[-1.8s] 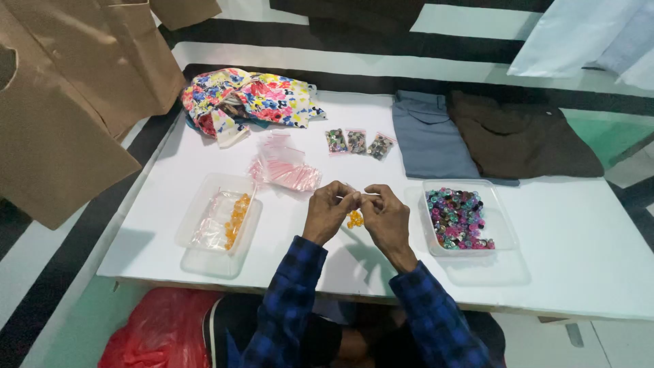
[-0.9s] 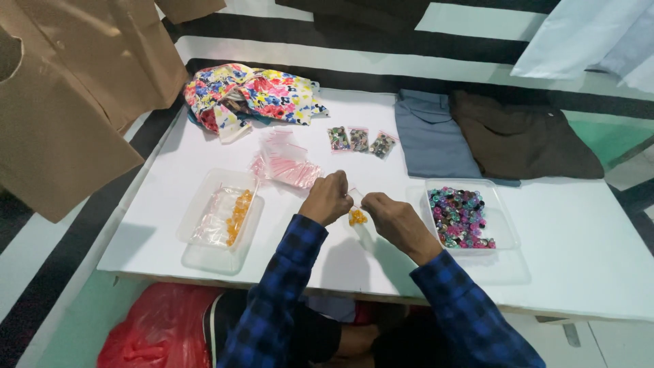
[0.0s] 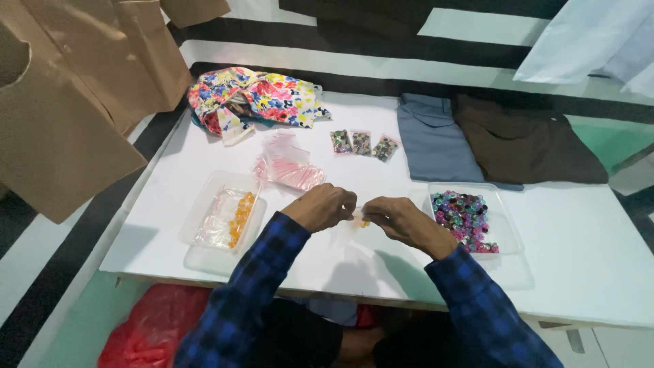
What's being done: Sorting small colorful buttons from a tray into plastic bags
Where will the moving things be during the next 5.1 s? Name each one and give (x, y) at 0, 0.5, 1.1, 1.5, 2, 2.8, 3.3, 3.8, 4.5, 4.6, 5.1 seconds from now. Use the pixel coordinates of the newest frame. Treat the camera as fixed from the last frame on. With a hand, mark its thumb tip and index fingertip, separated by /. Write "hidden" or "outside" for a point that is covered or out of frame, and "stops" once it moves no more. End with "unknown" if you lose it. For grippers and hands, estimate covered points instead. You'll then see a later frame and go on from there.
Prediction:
small clear zip bag: (357, 218) (334, 209) (338, 208) (338, 209) (341, 210) (338, 209) (340, 210) (341, 214) (334, 206) stops
left hand: (350, 215)/(347, 214) (330, 203)/(328, 202) (331, 208)/(329, 204) (332, 210)/(330, 205) (333, 210)/(333, 207) (332, 211)/(329, 207) (335, 211)/(333, 208) (336, 212)/(335, 210) (327, 209)/(325, 205) stops
right hand: (369, 217)/(361, 213) (360, 227)/(361, 210) (361, 224)/(360, 217) (364, 207)/(364, 198) (353, 199)/(347, 190) (362, 216)/(360, 208) (345, 202)/(343, 190) (345, 204)/(340, 192) (366, 226)/(354, 219) (364, 227)/(353, 219) (356, 200)/(351, 192)

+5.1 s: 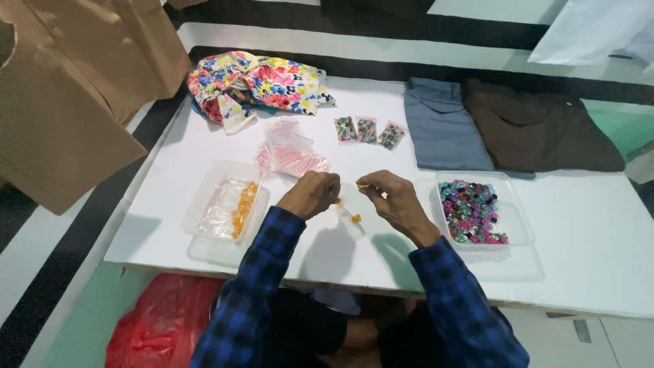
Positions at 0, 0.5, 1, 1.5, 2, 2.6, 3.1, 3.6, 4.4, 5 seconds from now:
small clear zip bag: (343, 199) (343, 201) (337, 196) (343, 198) (343, 196) (344, 206) (346, 212) (326, 207) (219, 170) (220, 181)
bunch of orange buttons: (356, 218) (356, 218) (355, 200) (355, 183) (340, 206) (340, 214) (345, 219) (324, 214) (232, 172) (229, 180)
left hand: (336, 200)/(334, 195) (338, 200)/(336, 196) (331, 197)/(330, 193) (335, 200)/(334, 196) (340, 198)/(335, 194) (347, 200)/(342, 187) (352, 203)/(351, 193) (336, 195)/(337, 191) (212, 166)/(210, 167) (214, 174)/(204, 160)
right hand: (363, 190)/(358, 182) (350, 188)/(343, 180) (368, 227)/(353, 216) (355, 186)/(350, 178) (343, 208)/(356, 173) (361, 205)/(357, 174) (354, 199)/(350, 196) (343, 197)/(338, 186) (241, 170)/(242, 152) (229, 192)/(241, 185)

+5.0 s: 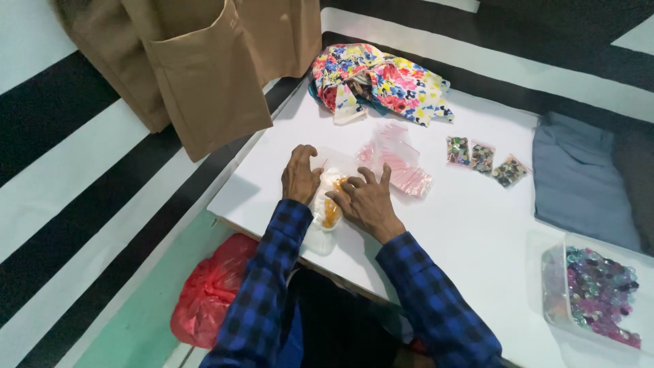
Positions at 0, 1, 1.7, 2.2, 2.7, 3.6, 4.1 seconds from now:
left hand: (320, 170)/(315, 154) (324, 179)/(320, 173) (327, 176)/(323, 171) (327, 175)/(322, 171) (329, 169)/(322, 168) (454, 200)/(454, 195) (605, 310)/(604, 304)
right hand: (332, 193)/(343, 188) (336, 193)/(344, 191) (337, 195)/(345, 191) (336, 195)/(346, 190) (335, 196)/(343, 184) (458, 205)/(453, 206) outside/(631, 303)

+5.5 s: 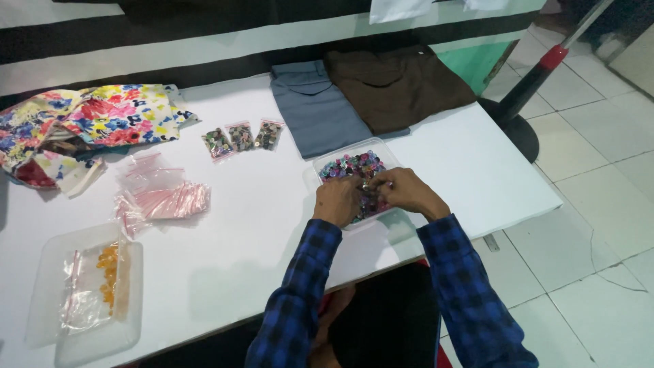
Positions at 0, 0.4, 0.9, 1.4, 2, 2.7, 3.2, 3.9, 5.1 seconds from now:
left hand: (353, 196)/(359, 187) (349, 188)/(356, 176) (350, 189)/(350, 171) (348, 176)/(352, 169) (356, 179)/(354, 169) (353, 175)/(355, 163) (336, 166)/(345, 159) (355, 185)/(359, 184) (342, 156)/(341, 154)
right hand: (384, 187)/(371, 189) (369, 175)/(366, 171) (360, 185)/(355, 186) (362, 160)/(356, 166) (363, 167)/(362, 164) (370, 167)/(362, 161) (359, 210)/(359, 203) (376, 184)/(370, 180) (370, 180)/(366, 175)

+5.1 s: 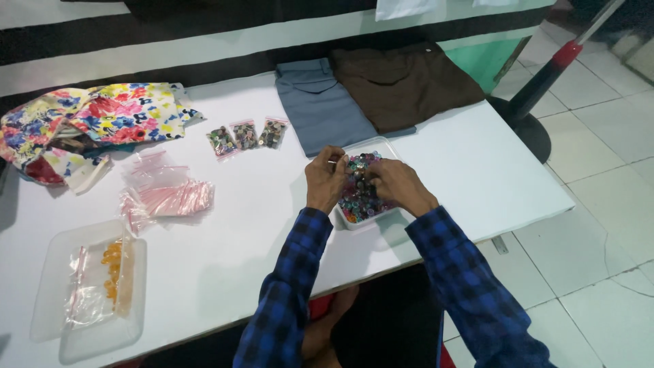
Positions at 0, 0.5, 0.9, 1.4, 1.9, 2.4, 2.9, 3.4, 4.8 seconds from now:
left hand: (345, 156)/(344, 154) (356, 177)/(357, 173) (356, 161)/(359, 159) (356, 163)/(357, 158) (363, 159)/(365, 154) (367, 163)/(371, 155) (314, 182)/(314, 174) (266, 221)/(261, 217) (267, 229)/(260, 213)
right hand: (374, 180)/(369, 175) (383, 166)/(377, 162) (379, 165)/(375, 162) (375, 172)/(376, 172) (371, 159)/(368, 163) (375, 157)/(370, 160) (319, 175)/(313, 175) (267, 220)/(263, 216) (268, 221)/(266, 217)

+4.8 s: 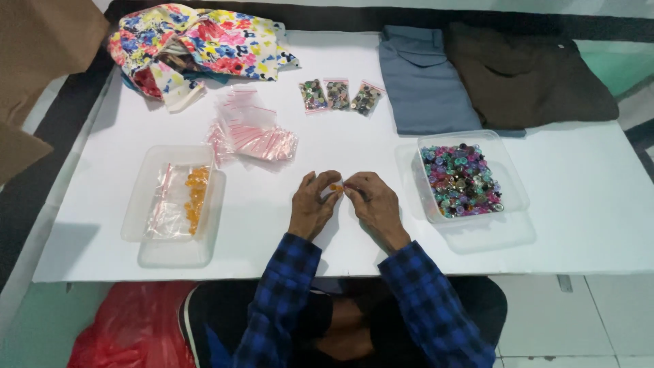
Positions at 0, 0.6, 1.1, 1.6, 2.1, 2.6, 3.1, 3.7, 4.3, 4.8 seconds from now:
left hand: (340, 195)/(339, 177) (357, 173)/(354, 161) (440, 182)/(447, 175) (429, 169)/(448, 158) (431, 165)/(445, 153) (440, 179)/(440, 177) (446, 149)/(454, 143) (448, 157)/(458, 152) stops
right hand: (347, 188)/(345, 183) (395, 189)/(394, 180) (490, 163)/(479, 155) (450, 182)/(438, 170) (474, 175)/(466, 154) (476, 171)/(471, 167) (453, 185)/(452, 181) (473, 171)/(462, 168) (477, 162)/(469, 155) (462, 191)/(459, 182)

